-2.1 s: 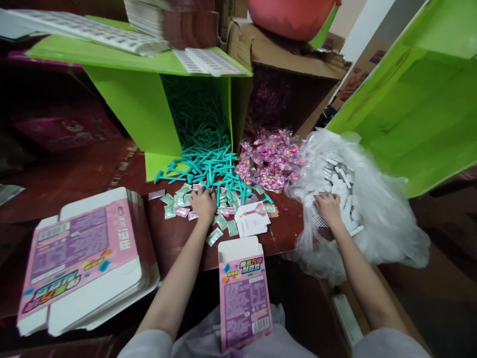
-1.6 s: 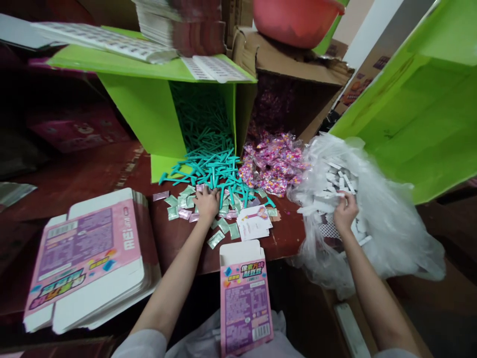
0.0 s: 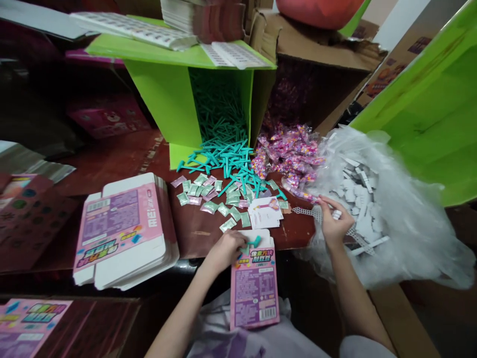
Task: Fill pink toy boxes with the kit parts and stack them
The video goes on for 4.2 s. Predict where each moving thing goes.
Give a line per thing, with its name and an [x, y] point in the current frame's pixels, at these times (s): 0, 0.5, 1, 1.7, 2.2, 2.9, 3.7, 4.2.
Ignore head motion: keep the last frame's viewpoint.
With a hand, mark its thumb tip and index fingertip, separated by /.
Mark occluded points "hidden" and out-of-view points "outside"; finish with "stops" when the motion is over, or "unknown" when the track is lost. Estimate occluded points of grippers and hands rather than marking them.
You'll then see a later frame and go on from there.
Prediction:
pink toy box: [253, 283] [253, 285] [251, 286] [251, 286] [252, 290] [252, 297] [249, 303] [248, 304]
teal T-shaped tool with sachet: [253, 243] [242, 246] [232, 245] [232, 245] hidden hidden hidden hidden
packet of colorful beads: [300, 190] [271, 210] [208, 221] [229, 222] [243, 243] hidden hidden hidden
white plastic pegboard: [330, 214] [291, 237] [269, 229] [260, 233] [259, 241] hidden hidden hidden
left hand: [242, 247]/[248, 252] [242, 235]/[248, 229] [198, 224]/[188, 223] [223, 221]/[206, 212] [241, 230]/[242, 228] [236, 258]/[242, 267] [232, 264]/[237, 254] [240, 261]/[237, 251]
right hand: [322, 200]/[322, 198] [291, 208]/[289, 208] [312, 210]/[285, 207] [265, 223]/[272, 214] [263, 240]/[260, 251] [274, 248]/[270, 239] [263, 253]/[262, 239] [261, 260]/[261, 255]

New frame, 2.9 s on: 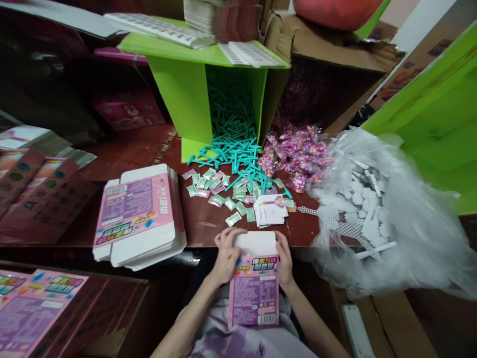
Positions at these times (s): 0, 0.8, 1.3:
left hand: [241, 247]/[247, 257] [237, 254]/[242, 244] [245, 251]/[242, 242]
right hand: [278, 242]/[274, 233] [267, 245]/[267, 233] [265, 251]/[265, 247]

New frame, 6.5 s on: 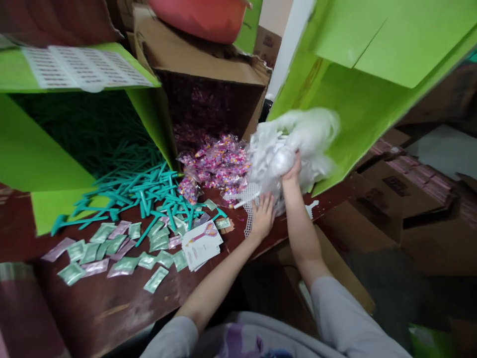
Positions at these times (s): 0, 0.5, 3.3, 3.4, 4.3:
clear plastic sack of white pegboards: [289, 159] [294, 177] hidden hidden [286, 198]
left hand: [273, 214]/[273, 199] [270, 225]/[272, 218] [285, 274]/[296, 271] [285, 285]/[292, 283] [249, 293]/[257, 292]

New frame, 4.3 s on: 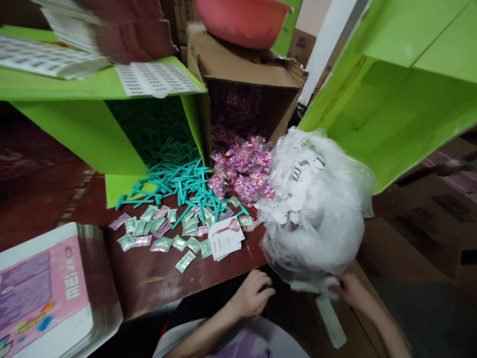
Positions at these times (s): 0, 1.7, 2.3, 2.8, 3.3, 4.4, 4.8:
pink toy box: [41, 293] [73, 298] [173, 310] [177, 331] [184, 336] [206, 301] [209, 301]
left hand: [268, 291]/[275, 291] [63, 348]/[73, 326] [163, 295]/[159, 283] [166, 286]/[168, 278] [177, 288]/[173, 289] [247, 340]/[245, 328] [253, 346]/[253, 339]
right hand: [328, 283]/[331, 281] [125, 283]/[134, 267] [199, 279]/[206, 249] [198, 272]/[200, 267] [196, 277]/[199, 279] [229, 237]/[232, 233] [201, 262]/[199, 260]

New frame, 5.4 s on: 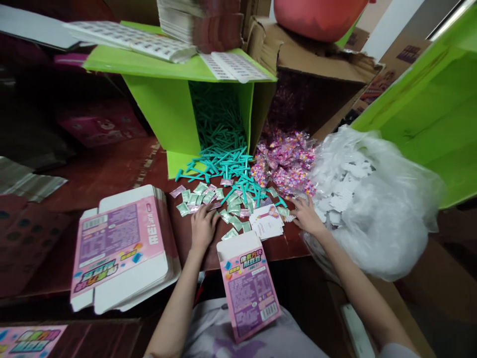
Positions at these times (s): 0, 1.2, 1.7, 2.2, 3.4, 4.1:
pink toy box: [249, 287] [249, 287] [249, 287] [249, 287] [249, 294] [234, 289]
teal T-shaped tool with sachet: [215, 206] [243, 235] hidden hidden hidden hidden
packet of colorful beads: hidden [299, 185] [238, 208] [203, 225] [232, 233] hidden
white plastic pegboard: [302, 202] [300, 209] [265, 231] [243, 240] [249, 245] hidden
left hand: [217, 215]/[217, 211] [237, 244]/[242, 242] [219, 239]/[218, 215] [197, 228]/[189, 229] [230, 233]/[222, 221] [204, 265]/[215, 262]
right hand: [295, 217]/[290, 214] [302, 184]/[302, 185] [256, 211]/[251, 211] [250, 228]/[254, 213] [247, 250]/[249, 243] unknown

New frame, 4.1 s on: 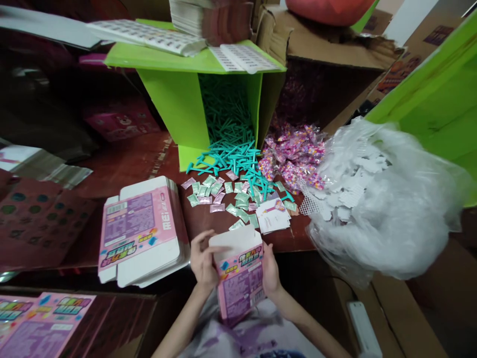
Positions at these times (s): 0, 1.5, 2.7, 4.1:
pink toy box: [241, 275] outside outside hidden
pink toy box: [139, 228] [139, 228] [120, 256] [242, 281]

